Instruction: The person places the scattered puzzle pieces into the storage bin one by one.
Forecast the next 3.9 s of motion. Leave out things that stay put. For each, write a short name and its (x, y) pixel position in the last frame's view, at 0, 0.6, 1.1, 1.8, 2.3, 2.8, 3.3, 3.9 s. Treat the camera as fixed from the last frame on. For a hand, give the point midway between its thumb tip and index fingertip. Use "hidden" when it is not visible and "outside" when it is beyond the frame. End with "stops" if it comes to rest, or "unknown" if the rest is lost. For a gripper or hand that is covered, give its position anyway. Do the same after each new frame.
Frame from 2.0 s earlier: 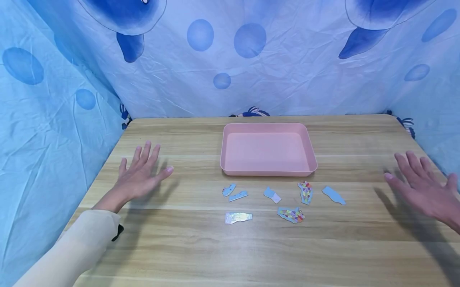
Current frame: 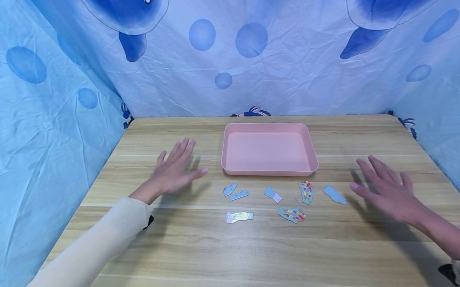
left hand: (195, 154) (210, 153) (214, 156) (218, 158) (222, 159) stops
right hand: (357, 172) (347, 176) (337, 185) (333, 192) (331, 192) (331, 196) stops

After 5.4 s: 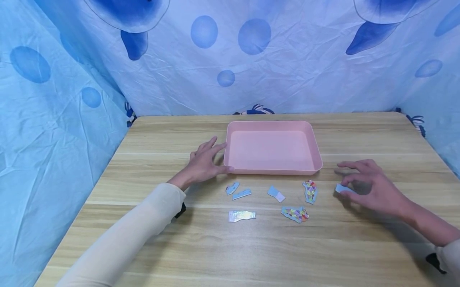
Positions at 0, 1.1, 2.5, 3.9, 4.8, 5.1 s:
plain light blue puzzle piece: (344, 190) (329, 149) (264, 121) (248, 132) (245, 138) (244, 140)
right hand: (339, 193) (328, 150) (261, 121) (247, 132) (243, 139) (239, 141)

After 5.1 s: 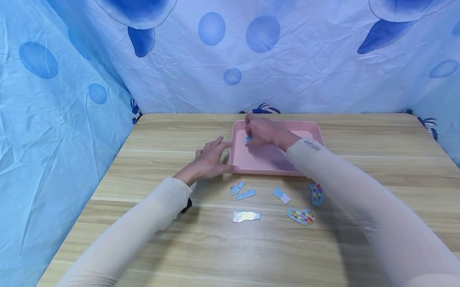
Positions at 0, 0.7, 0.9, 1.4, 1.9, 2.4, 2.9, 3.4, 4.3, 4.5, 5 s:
right hand: (244, 141) (245, 141) (243, 141) (243, 135) (242, 137) (250, 136) (264, 139) (281, 141) (312, 164) (318, 169) (329, 176)

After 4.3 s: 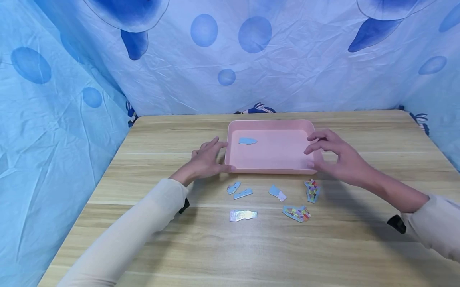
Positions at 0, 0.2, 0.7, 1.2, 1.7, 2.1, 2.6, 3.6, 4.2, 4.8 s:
right hand: (306, 161) (312, 166) (323, 173) (325, 180) (323, 185) (320, 190) (314, 193) (308, 194) stops

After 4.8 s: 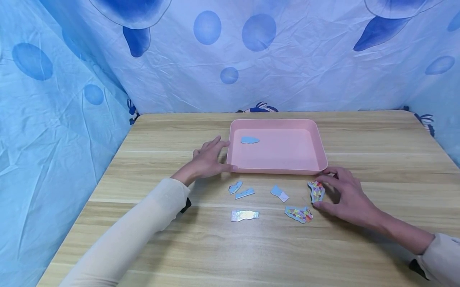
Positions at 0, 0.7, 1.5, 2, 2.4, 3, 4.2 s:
multicolored patterned puzzle piece: (317, 191) (322, 184) (319, 167) (313, 154) (309, 145) (304, 139) (280, 126)
right hand: (312, 195) (318, 187) (317, 171) (311, 156) (307, 148) (300, 141) (277, 129)

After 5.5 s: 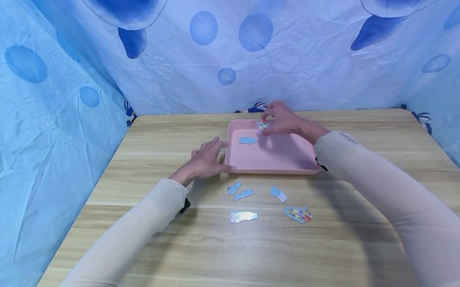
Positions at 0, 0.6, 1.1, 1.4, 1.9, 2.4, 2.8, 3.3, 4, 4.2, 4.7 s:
multicolored patterned puzzle piece: (262, 125) (263, 131) (263, 136) (261, 138) (264, 138) stops
right hand: (258, 127) (260, 132) (259, 137) (257, 141) (261, 142) (260, 141) (260, 136) (261, 134) (273, 143) (276, 149) (284, 168)

